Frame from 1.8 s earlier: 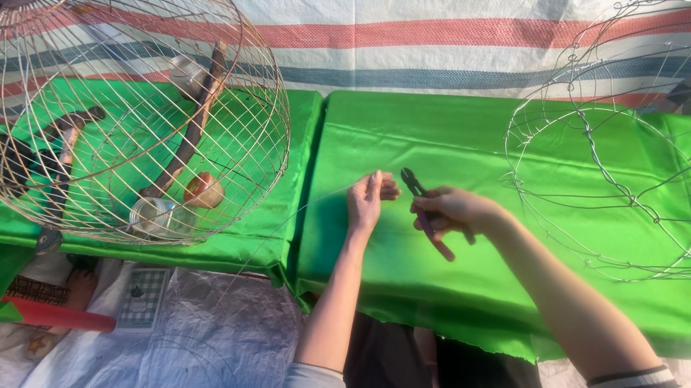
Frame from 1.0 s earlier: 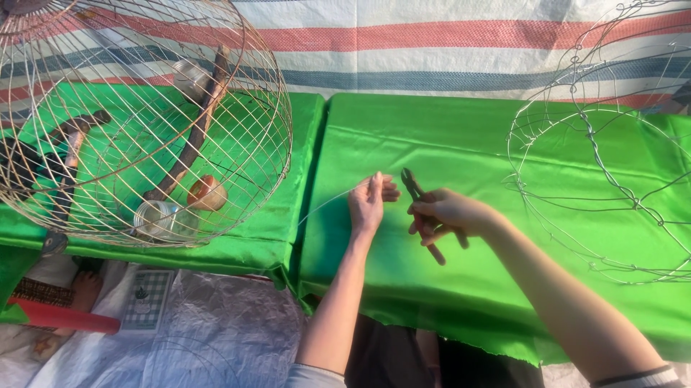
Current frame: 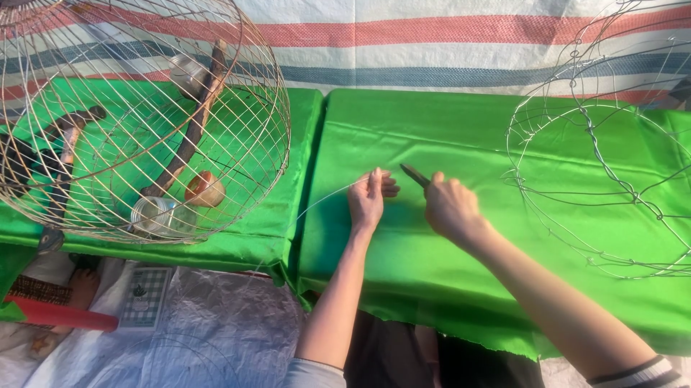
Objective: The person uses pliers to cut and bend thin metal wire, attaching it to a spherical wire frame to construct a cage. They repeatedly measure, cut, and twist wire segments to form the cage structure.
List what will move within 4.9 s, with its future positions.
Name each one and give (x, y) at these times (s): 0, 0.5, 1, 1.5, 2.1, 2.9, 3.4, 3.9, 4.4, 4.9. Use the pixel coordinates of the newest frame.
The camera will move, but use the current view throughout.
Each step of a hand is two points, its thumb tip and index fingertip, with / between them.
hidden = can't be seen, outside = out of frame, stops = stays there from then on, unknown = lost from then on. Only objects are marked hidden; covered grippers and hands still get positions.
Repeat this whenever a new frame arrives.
red-handled pliers: (425, 184) (427, 181) (427, 179) (427, 183) (416, 178) (426, 195) (414, 203) (402, 203) stops
thin metal wire strand: (303, 212) (303, 211) (304, 212) (305, 214) (304, 226) (295, 211) (294, 211) (295, 217) stops
left hand: (376, 170)/(390, 175) (377, 169)/(391, 175) (377, 169)/(390, 174) (378, 170)/(391, 175) (377, 172)/(390, 180) (374, 175)/(387, 185) (364, 173)/(381, 179) (360, 172)/(379, 176) (364, 171)/(380, 175) (369, 170)/(386, 176)
right hand: (432, 200)/(440, 190) (438, 189)/(447, 188) (432, 187)/(447, 189) (435, 191)/(442, 192) (446, 196)/(446, 189) (440, 210)/(441, 199) (403, 211)/(402, 218) (392, 205)/(388, 216) (390, 199)/(384, 215) (391, 200)/(390, 214)

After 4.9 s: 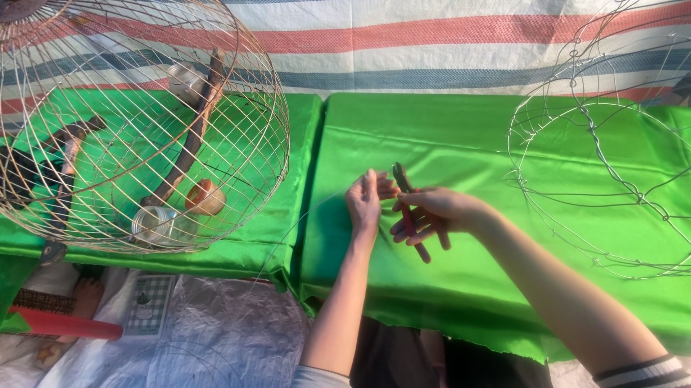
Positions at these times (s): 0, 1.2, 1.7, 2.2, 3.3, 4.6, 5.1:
red-handled pliers: (408, 198) (416, 194) (407, 189) (424, 194) (423, 188) stops
right hand: (398, 198)/(397, 212) (411, 207)/(419, 220) (416, 205)/(422, 208) (417, 206)/(424, 214) (413, 201)/(429, 208) (408, 195)/(438, 217) (405, 197)/(430, 219)

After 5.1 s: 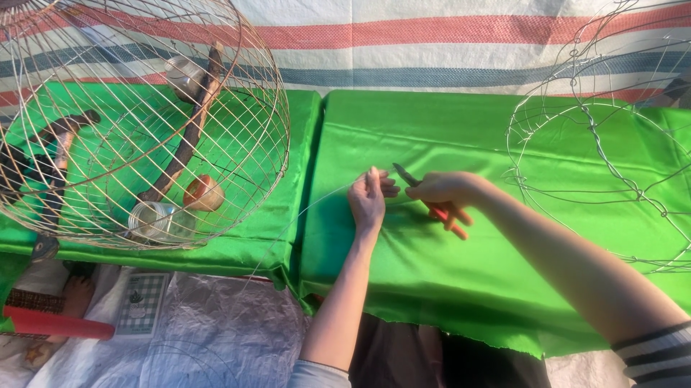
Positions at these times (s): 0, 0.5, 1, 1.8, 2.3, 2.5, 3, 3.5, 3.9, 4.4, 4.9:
right hand: (405, 195)/(431, 216) (404, 194)/(426, 212) (406, 194)/(424, 210) (406, 197)/(417, 207) (406, 193)/(419, 202) (405, 193)/(417, 203) (404, 194)/(416, 206) stops

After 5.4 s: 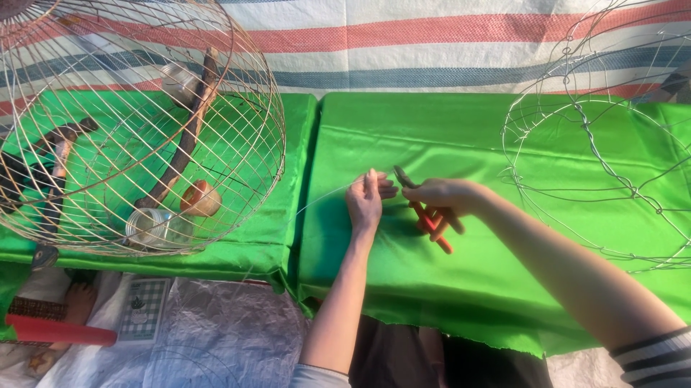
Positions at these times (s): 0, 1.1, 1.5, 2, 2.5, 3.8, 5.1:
thin metal wire strand: (300, 211) (299, 199) (297, 195) (296, 197) (293, 197) (296, 213) (268, 197)
left hand: (371, 171)/(387, 177) (376, 172)/(390, 180) (377, 173)/(392, 181) (374, 172)/(390, 180) (379, 174)/(391, 186) stops
right hand: (399, 194)/(412, 209) (401, 203)/(411, 218) (402, 204)/(411, 221) (405, 203)/(414, 222) (415, 210)/(429, 223) (409, 208)/(426, 223) (403, 207)/(410, 221)

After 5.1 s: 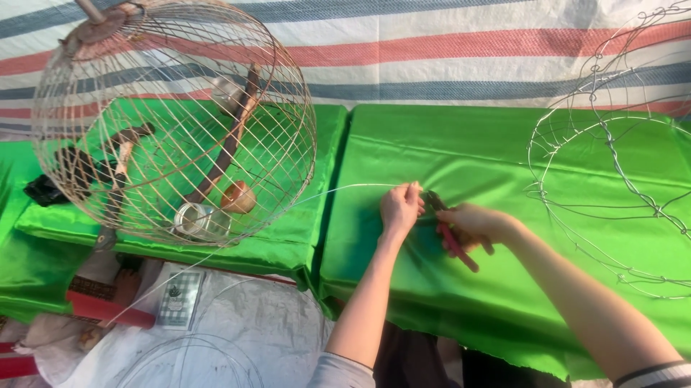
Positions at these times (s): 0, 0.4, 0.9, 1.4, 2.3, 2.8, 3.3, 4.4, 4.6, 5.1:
red-handled pliers: (445, 220) (443, 216) (446, 217) (450, 215) (455, 223) (468, 226) (456, 229) (486, 222) (481, 222) (456, 226)
thin metal wire strand: (302, 200) (301, 204) (301, 195) (307, 200) (320, 197) (314, 197) (313, 196) (326, 194) (324, 195) (327, 204)
left hand: (416, 183)/(423, 198) (414, 182)/(421, 193) (412, 180)/(421, 191) (412, 178)/(422, 187) (413, 180)/(424, 192) (411, 180)/(422, 191) (418, 179)/(427, 191) (437, 195)/(445, 197) (432, 192)/(439, 195) (417, 187)/(421, 192)
right hand: (434, 217)/(440, 232) (433, 217)/(440, 231) (436, 218)/(443, 234) (440, 218)/(447, 234) (445, 227)/(455, 244) (457, 232)/(462, 245) (443, 232)/(447, 235) (473, 225)/(477, 240) (465, 224)/(472, 240) (437, 227)/(443, 238)

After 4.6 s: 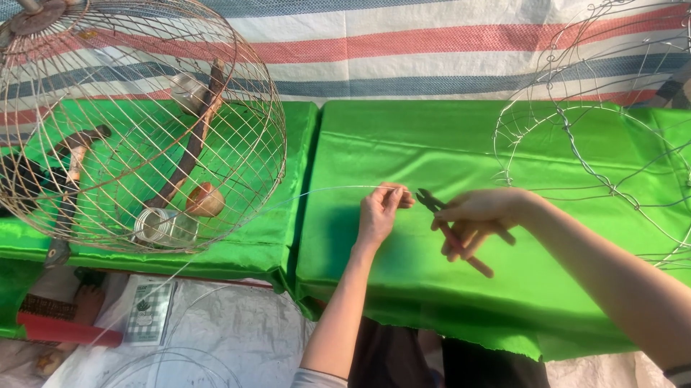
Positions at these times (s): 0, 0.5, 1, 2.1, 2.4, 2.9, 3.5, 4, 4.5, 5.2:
red-handled pliers: (446, 217) (424, 221) (428, 213) (436, 213) (433, 206) (438, 199) (438, 199) (440, 198) (440, 200) (438, 204)
thin metal wire strand: (292, 197) (296, 206) (298, 244) (347, 198) (298, 255) (315, 267) (337, 277) (343, 285) (332, 296) (318, 290)
left hand: (398, 189)/(405, 191) (385, 185)/(389, 190) (392, 186)/(397, 184) (344, 214)/(354, 203) (351, 198)/(359, 192) (363, 206)/(368, 200) (374, 216)/(378, 209) (377, 219)/(382, 214) (375, 216)/(382, 213) (368, 213)/(376, 210)
right hand: (431, 219)/(438, 235) (405, 224)/(412, 233) (414, 220)/(421, 224) (427, 220)/(427, 223) (424, 214)/(426, 213) (431, 208)/(436, 209) (432, 210)/(444, 217) (430, 210)/(451, 224) stops

